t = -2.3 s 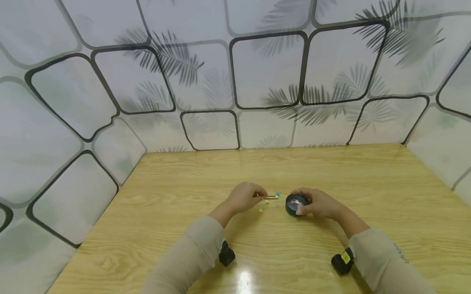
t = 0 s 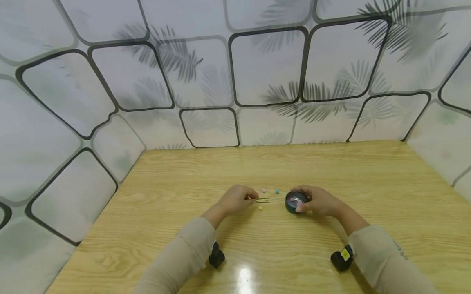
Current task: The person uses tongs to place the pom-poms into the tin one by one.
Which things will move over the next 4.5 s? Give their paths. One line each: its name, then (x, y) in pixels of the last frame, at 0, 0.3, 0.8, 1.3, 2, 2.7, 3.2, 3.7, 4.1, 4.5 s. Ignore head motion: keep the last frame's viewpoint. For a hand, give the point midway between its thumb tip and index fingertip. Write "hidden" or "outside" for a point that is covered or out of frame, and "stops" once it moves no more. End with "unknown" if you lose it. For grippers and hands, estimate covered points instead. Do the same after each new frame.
small metal tongs: (261, 200) (257, 204) (254, 208) (253, 208) (264, 204) (280, 198) (284, 199) (283, 200) (279, 198) (270, 196)
yellow pom-pom: (260, 207) (260, 207) (260, 207) (260, 208) (272, 204) (289, 199) (293, 199) (297, 202) stops
left hand: (257, 200) (253, 203) (251, 208) (249, 207) (261, 203) (277, 198) (281, 198) (281, 199) (276, 198) (267, 196)

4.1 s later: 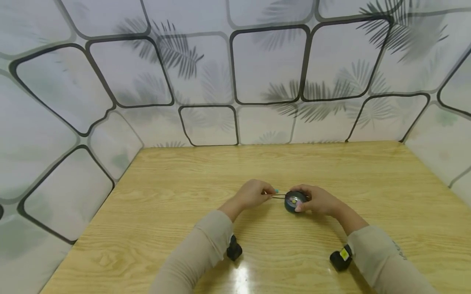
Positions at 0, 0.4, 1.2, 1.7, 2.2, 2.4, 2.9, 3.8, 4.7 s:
small metal tongs: (276, 195) (267, 193) (257, 189) (257, 189) (256, 190) (256, 190) (264, 190) (278, 193) (271, 193)
pale pink pom-pom: (263, 189) (263, 189) (263, 189) (263, 189) (263, 189) (263, 189) (272, 190) (287, 194) hidden
left hand: (273, 195) (264, 192) (254, 190) (253, 190) (252, 190) (253, 190) (260, 190) (277, 193) (267, 194)

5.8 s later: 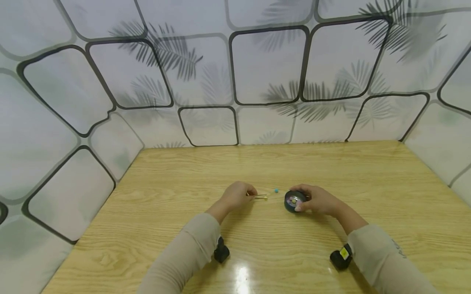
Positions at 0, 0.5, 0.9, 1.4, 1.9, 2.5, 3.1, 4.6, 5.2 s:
small metal tongs: (258, 196) (258, 197) (259, 196) (267, 195) (277, 194) (282, 197) (280, 196) (269, 190) (268, 189)
yellow pom-pom: (266, 198) (265, 198) (266, 197) (275, 195) (286, 194) (290, 198) hidden hidden hidden
left hand: (255, 196) (254, 197) (255, 196) (264, 194) (274, 195) (280, 197) (278, 196) (267, 190) (265, 189)

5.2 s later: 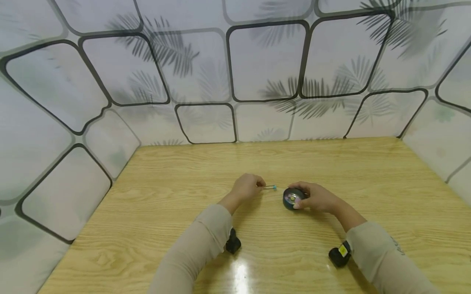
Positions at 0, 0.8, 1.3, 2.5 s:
small metal tongs: (266, 187) (274, 189) (279, 195) (273, 194)
blue pom-pom: (274, 188) (283, 189) (292, 197) (291, 200)
left hand: (264, 187) (271, 190) (277, 195) (269, 194)

